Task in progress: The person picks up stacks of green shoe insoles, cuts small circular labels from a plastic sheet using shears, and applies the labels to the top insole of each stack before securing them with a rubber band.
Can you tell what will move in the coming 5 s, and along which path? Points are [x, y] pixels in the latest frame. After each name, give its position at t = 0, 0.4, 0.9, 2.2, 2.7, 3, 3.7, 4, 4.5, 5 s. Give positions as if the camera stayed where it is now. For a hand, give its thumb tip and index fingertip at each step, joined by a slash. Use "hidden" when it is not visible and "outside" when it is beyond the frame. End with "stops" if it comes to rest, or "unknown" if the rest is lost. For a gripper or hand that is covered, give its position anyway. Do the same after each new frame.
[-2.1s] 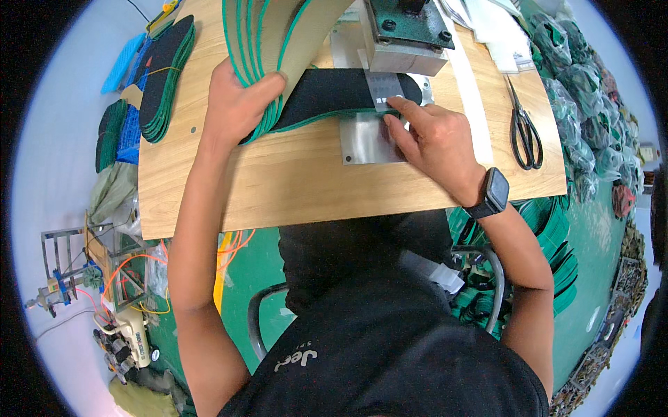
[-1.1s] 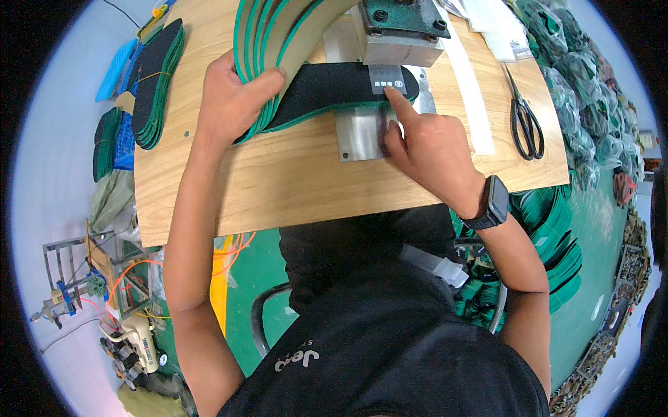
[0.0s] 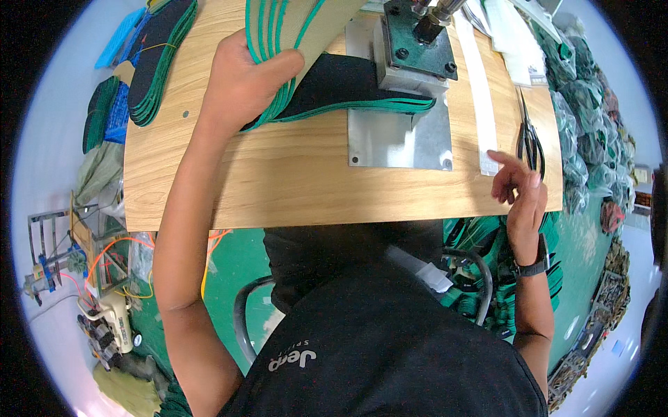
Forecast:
stack of green and black insoles: [311, 79] [325, 71] [317, 74] stops
long clear label strip: [481, 99] [481, 99] [488, 116] [514, 141] [447, 268] [442, 264] [436, 249] [434, 255] [421, 247] [422, 255]
black shears: [528, 138] [528, 138] [528, 138] [528, 138] [528, 138] [528, 138] [519, 128] [533, 201] [467, 250] [473, 254]
left hand: [296, 57]/[292, 51] [323, 66]/[310, 38] [260, 42]/outside [443, 167]/[465, 181] [436, 183]/[449, 180] [428, 232]/[437, 221] [429, 198]/[431, 191] [422, 196]/[423, 191] [426, 208]/[423, 204] [432, 215]/[429, 208]
right hand: [531, 165]/[490, 156] [468, 55]/[484, 65] [465, 48]/[479, 56] [509, 142]/[514, 135] [460, 300]/[466, 283] [458, 227]/[450, 229] [526, 145]/[534, 132] [529, 229]/[531, 182] [474, 314]/[459, 226] [470, 304]/[463, 228]

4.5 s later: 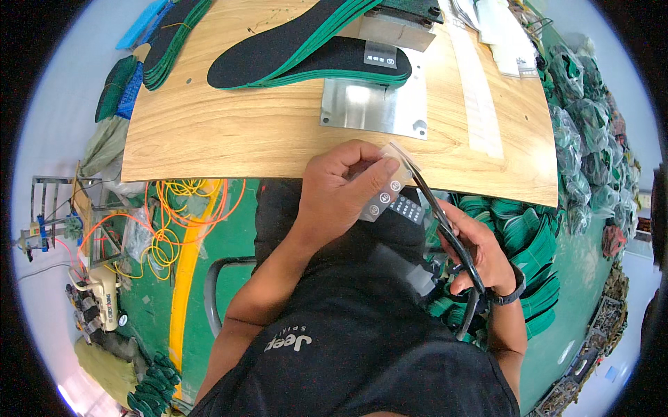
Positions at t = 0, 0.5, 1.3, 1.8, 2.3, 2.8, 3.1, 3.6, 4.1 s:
stack of green and black insoles: [297, 54] [297, 54] [297, 54] [297, 54] [319, 46] [269, 41] [302, 42] [312, 42] [314, 45]
long clear label strip: [382, 200] [385, 212] [436, 220] [408, 180] [401, 171] [344, 129] [373, 117] stops
black shears: [444, 224] [452, 232] [522, 137] stops
left hand: [391, 165]/[391, 164] [400, 176]/[398, 171] [436, 213]/[432, 204] [372, 139]/[341, 70] [320, 71]/[323, 24] [254, 14]/outside [304, 29]/[300, 10] [309, 37]/[305, 11] [312, 48]/[312, 20]
right hand: [450, 298]/[437, 203] [447, 288]/[442, 206] [523, 149]/[539, 137] [406, 207]/[409, 193] [406, 179]/[406, 180] [360, 137]/[353, 149] [392, 86]/[392, 106] [391, 85]/[388, 107] [390, 90]/[389, 111]

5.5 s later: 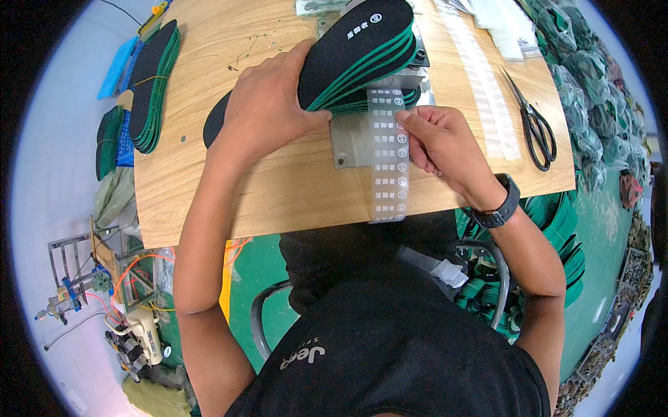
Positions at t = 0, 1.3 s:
stack of green and black insoles: [318, 78] [285, 87]
left hand: [319, 107]/[313, 41] [270, 80]/[265, 70]

